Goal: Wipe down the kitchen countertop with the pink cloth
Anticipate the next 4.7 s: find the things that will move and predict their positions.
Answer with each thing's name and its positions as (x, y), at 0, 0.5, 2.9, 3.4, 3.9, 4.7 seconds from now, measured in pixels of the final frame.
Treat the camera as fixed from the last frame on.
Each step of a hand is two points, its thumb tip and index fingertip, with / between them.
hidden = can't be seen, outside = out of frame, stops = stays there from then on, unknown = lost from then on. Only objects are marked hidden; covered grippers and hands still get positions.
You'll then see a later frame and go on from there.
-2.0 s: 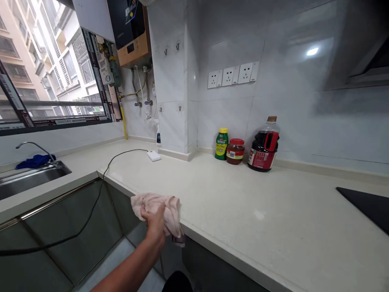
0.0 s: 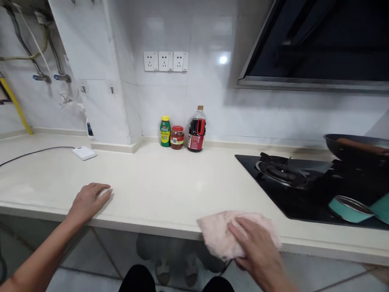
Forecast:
pink cloth: (234, 234) (266, 230) (246, 181) (224, 156) (200, 164) (121, 183)
right hand: (240, 248)/(230, 228) (258, 230)/(255, 214) (233, 176)/(234, 170) (212, 155)/(213, 155) (188, 161)/(191, 157) (99, 195)/(99, 183)

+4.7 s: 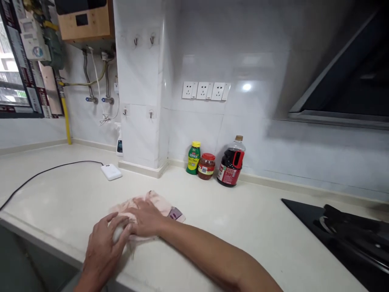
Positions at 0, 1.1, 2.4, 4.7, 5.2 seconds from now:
pink cloth: (146, 216) outside (239, 270) outside outside
right hand: (122, 231)/(123, 212) outside (213, 260)/(206, 236) outside outside

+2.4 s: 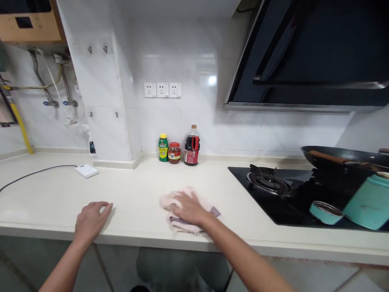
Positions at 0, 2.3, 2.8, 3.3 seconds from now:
pink cloth: (187, 211) (341, 248) (372, 252) (226, 244)
right hand: (170, 209)/(168, 199) (331, 259)/(331, 238) (361, 263)/(358, 238) (217, 261)/(208, 231)

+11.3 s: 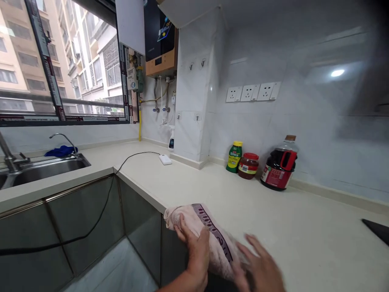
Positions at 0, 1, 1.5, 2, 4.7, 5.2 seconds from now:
pink cloth: (201, 234) (182, 208) outside outside (291, 203) outside
left hand: (202, 227)/(180, 217) (174, 185)/(174, 185) (187, 193)/(187, 193) (190, 196)/(189, 194) (187, 192)/(185, 190) (187, 192)/(184, 189)
right hand: (237, 266)/(234, 244) (171, 208)/(167, 198) outside outside (283, 198)/(288, 193) (360, 274)/(370, 264)

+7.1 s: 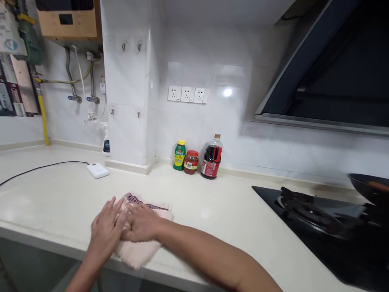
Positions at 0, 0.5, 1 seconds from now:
pink cloth: (141, 230) (241, 216) (270, 265)
left hand: (123, 212)/(123, 201) (131, 216)/(129, 212) (135, 217)/(134, 211)
right hand: (113, 241)/(117, 214) (229, 208)/(225, 201) (243, 250)/(247, 229)

